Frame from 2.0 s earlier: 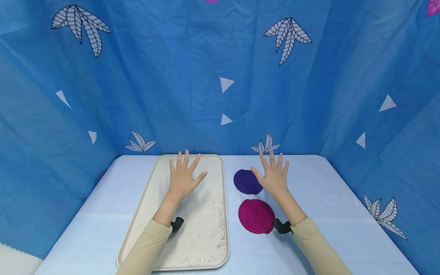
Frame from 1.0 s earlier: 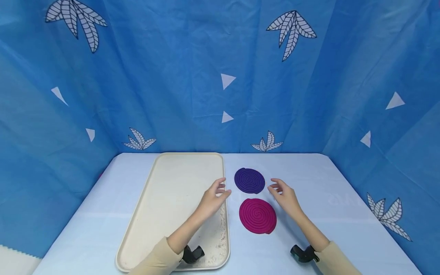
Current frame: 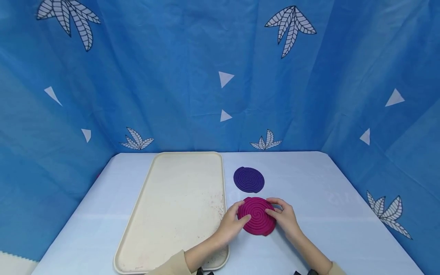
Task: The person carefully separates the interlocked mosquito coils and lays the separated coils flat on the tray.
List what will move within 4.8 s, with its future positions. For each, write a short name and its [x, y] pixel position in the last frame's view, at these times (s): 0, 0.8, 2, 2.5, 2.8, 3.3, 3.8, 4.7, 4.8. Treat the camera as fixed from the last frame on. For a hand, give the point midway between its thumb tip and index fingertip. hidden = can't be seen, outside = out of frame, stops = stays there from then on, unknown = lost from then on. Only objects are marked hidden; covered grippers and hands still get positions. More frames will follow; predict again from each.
pink mosquito coil: [257, 216] [233, 168] [236, 163] [230, 158] [232, 161] [227, 160] [228, 162] [224, 164] [222, 164]
pink mosquito coil: [257, 216] [233, 168] [236, 163] [231, 158] [234, 161] [230, 160] [234, 162] stops
left hand: [247, 211] [218, 162] [230, 170] [227, 165] [229, 166] [229, 167] [228, 167] [220, 161] [219, 161]
right hand: [267, 206] [250, 162] [240, 159] [238, 154] [235, 159] [230, 164] [236, 161] [242, 159] [242, 160]

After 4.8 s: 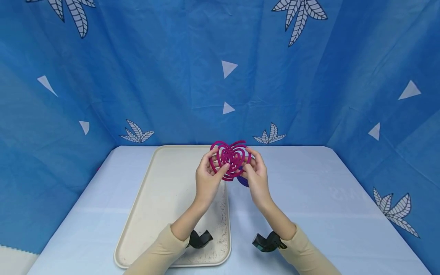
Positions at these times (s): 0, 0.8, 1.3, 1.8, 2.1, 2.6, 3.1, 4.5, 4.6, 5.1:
pink mosquito coil: [224, 159] [222, 157] [222, 156] [222, 157] [222, 158] [224, 160] [223, 160] [230, 153] stops
left hand: [221, 156] [208, 155] [211, 154] [212, 154] [212, 154] [221, 156] [215, 155] [213, 152] stops

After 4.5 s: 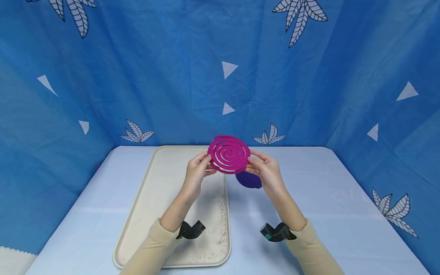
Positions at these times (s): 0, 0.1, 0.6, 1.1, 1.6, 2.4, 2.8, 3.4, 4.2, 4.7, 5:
pink mosquito coil: [228, 154] [229, 155] [231, 156] [230, 157] [229, 155] [231, 155] [232, 157] [233, 157] [206, 146] [181, 155] [176, 160]
left hand: [211, 153] [211, 154] [210, 153] [210, 154] [209, 154] [211, 154] [213, 160] [214, 157] [189, 147] [166, 156] [160, 161]
right hand: [248, 155] [249, 156] [251, 157] [249, 157] [251, 156] [251, 154] [253, 153] [256, 152] [256, 152] [249, 156] [244, 160]

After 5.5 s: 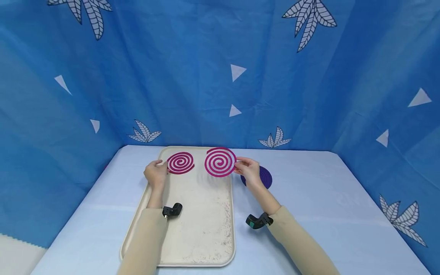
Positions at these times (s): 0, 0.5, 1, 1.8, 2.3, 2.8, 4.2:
pink mosquito coil: [220, 162] [209, 160] [209, 162] [215, 162] stops
purple interlocked mosquito coils: [261, 177] [261, 177] [261, 177] [261, 177] [259, 178] [258, 179] [247, 170]
left hand: [161, 161] [166, 158] [171, 157] [217, 165] [242, 170] [242, 171] [223, 162]
right hand: [235, 161] [223, 161] [224, 161] [264, 166] [272, 174] [268, 176] [259, 164]

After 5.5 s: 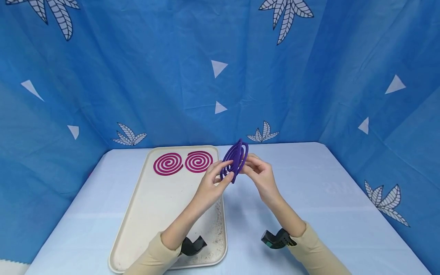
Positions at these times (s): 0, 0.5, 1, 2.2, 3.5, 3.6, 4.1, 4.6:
purple interlocked mosquito coils: [235, 160] [234, 162] [231, 168] [233, 158] [232, 157] [231, 157] [232, 159] [233, 172]
left hand: [232, 169] [225, 166] [211, 161] [214, 158] [210, 160] [210, 161] [210, 162] [215, 170]
right hand: [238, 162] [236, 162] [245, 163] [245, 163] [248, 159] [248, 160] [249, 160] [247, 166]

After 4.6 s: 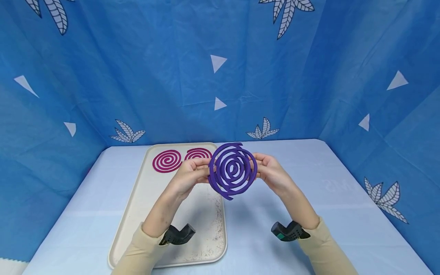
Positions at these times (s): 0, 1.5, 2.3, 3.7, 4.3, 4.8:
purple interlocked mosquito coils: [233, 170] [226, 160] [230, 156] stops
left hand: [214, 167] [207, 159] [209, 158] [209, 154] [210, 160] [210, 160]

